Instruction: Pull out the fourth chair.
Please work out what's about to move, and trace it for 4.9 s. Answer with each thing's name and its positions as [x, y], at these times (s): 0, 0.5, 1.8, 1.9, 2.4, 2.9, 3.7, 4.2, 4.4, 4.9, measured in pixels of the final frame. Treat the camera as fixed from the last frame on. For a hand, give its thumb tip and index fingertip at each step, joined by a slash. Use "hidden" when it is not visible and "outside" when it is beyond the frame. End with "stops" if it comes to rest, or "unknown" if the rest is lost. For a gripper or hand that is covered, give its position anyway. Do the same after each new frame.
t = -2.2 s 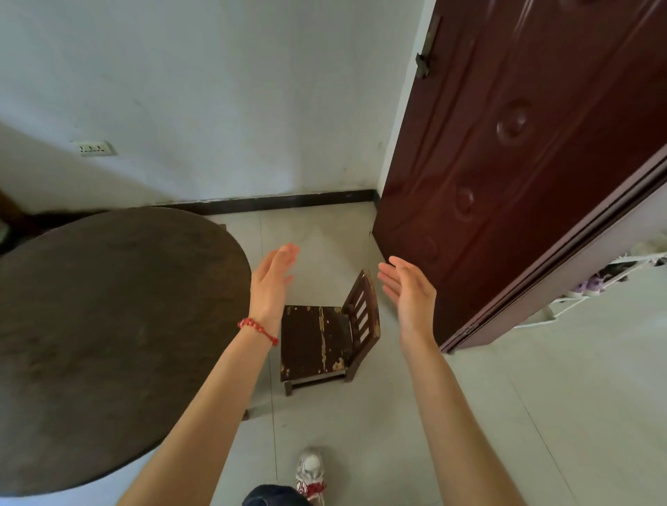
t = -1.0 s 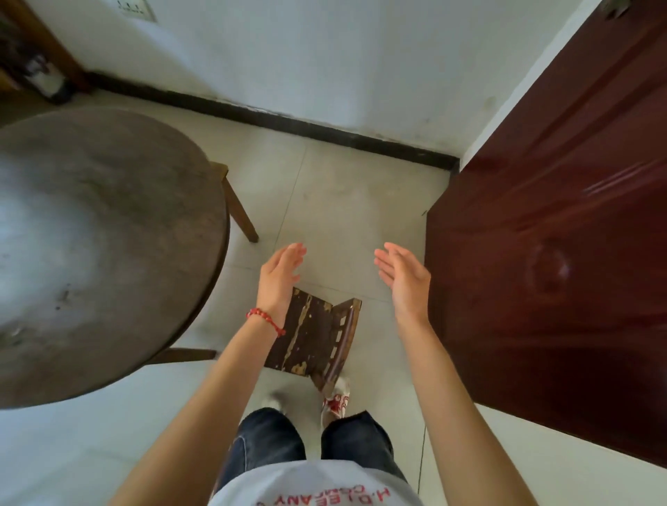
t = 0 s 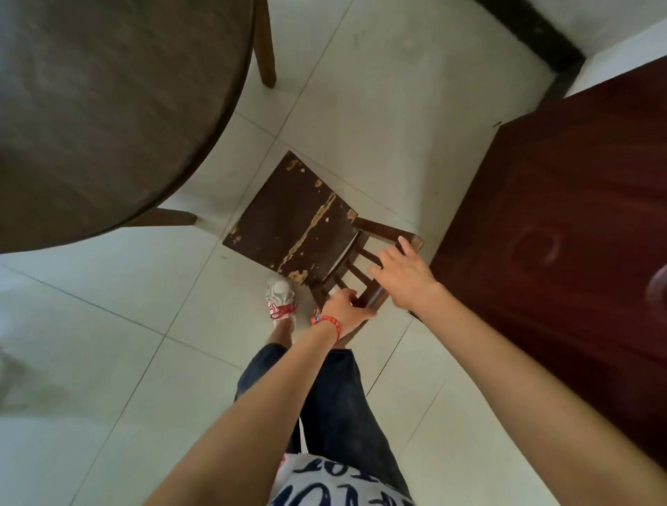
dark wooden chair with a chipped seam: [307, 235] [304, 232] [168, 347] [152, 365] [88, 450] [32, 493] outside outside outside [15, 442]
left hand: [375, 310]/[358, 297] [358, 311]/[356, 293] outside/[190, 495] outside outside outside outside outside outside outside
right hand: [392, 284]/[371, 262] [378, 272]/[374, 263] [173, 480]/[177, 458] outside/[142, 495] outside outside outside outside outside outside

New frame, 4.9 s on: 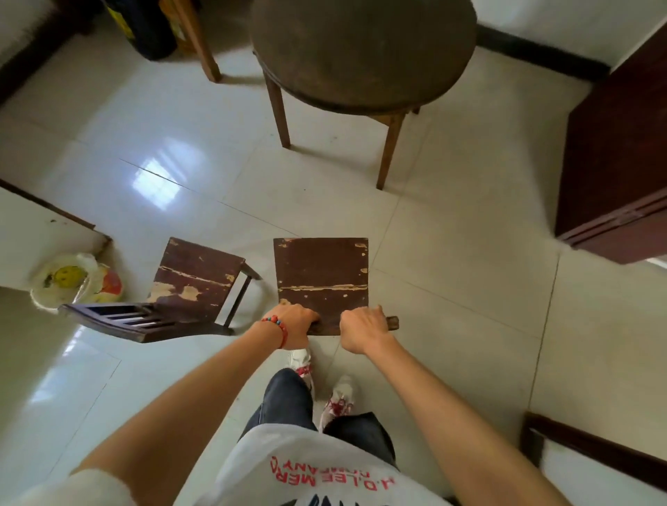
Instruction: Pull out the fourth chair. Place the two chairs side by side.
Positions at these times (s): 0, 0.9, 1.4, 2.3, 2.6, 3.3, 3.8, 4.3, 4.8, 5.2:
dark wooden chair with a chipped seam: [323, 288] [282, 314] [274, 328] [265, 336] [252, 334] stops
left hand: [310, 331]/[314, 325] [237, 346]/[251, 343] [225, 364]/[240, 359] [225, 364]/[233, 351] [250, 293]/[256, 292] [412, 283]/[419, 270] [462, 228]/[459, 224] [392, 48]/[393, 70] [250, 30]/[259, 46] outside/[195, 17]
right hand: [349, 328]/[344, 330] [266, 356]/[270, 355] [250, 373]/[256, 368] [231, 369]/[246, 361] [285, 307]/[294, 302] [596, 381]/[581, 349] [597, 292]/[579, 277] [497, 73]/[481, 79] [335, 3]/[326, 16] outside

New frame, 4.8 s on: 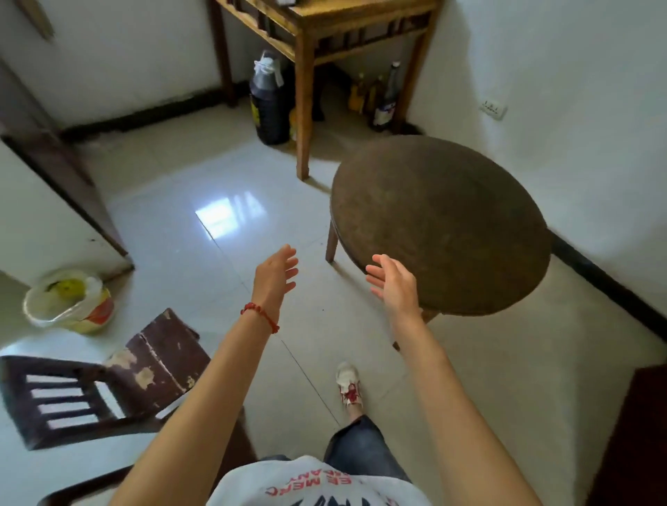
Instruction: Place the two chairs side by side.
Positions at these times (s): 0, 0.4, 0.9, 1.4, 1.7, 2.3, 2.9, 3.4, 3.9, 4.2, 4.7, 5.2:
dark wooden chair with large peeled patches: [135, 378] [135, 378] [135, 378] [135, 378] [135, 378] [135, 378] [135, 378] [145, 375] [139, 381] [118, 400] [111, 410] [111, 410]
left hand: [287, 245]/[296, 250] [251, 192]/[257, 199] [170, 225]/[180, 223] [48, 228]/[66, 236] [9, 285]/[28, 289] [84, 344]/[101, 346] [168, 372]/[184, 369] [196, 370]/[209, 366] [190, 367]/[191, 371] [171, 388]/[173, 392] [163, 397]/[166, 402] [199, 391]/[210, 384]
right hand: [381, 255]/[370, 256] [335, 170]/[323, 179] [239, 180]/[232, 191] [119, 167]/[119, 181] [67, 204]/[68, 218] [62, 278]/[72, 286] [159, 321]/[169, 321] [175, 335]/[182, 336] [180, 342]/[174, 346] [168, 359]/[158, 365] [160, 368]/[154, 375] [196, 372]/[199, 371]

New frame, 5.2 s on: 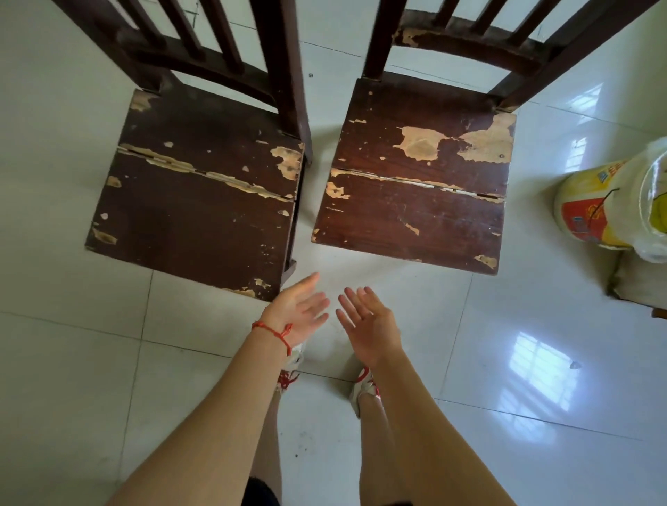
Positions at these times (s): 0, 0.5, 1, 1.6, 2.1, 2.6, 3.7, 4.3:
dark wooden chair with a chipped seam: [203, 167] [203, 167] [196, 168] [226, 120] [222, 97] stops
dark wooden chair with large peeled patches: [422, 146] [422, 146] [422, 146] [422, 146] [422, 146] [422, 146] [416, 130] [412, 128]
left hand: [320, 275]/[322, 285] [159, 252]/[183, 279] [186, 249]/[189, 245] [216, 212]/[212, 199] [208, 189]/[204, 178] [234, 196]/[241, 207] [358, 209]/[349, 213] [339, 204]/[342, 231]
right hand: [353, 293]/[357, 287] [222, 306]/[216, 304] [215, 268]/[222, 258] [245, 228]/[251, 215] [236, 206]/[245, 195] [279, 213]/[269, 216] [412, 228]/[421, 219] [409, 231]/[401, 237]

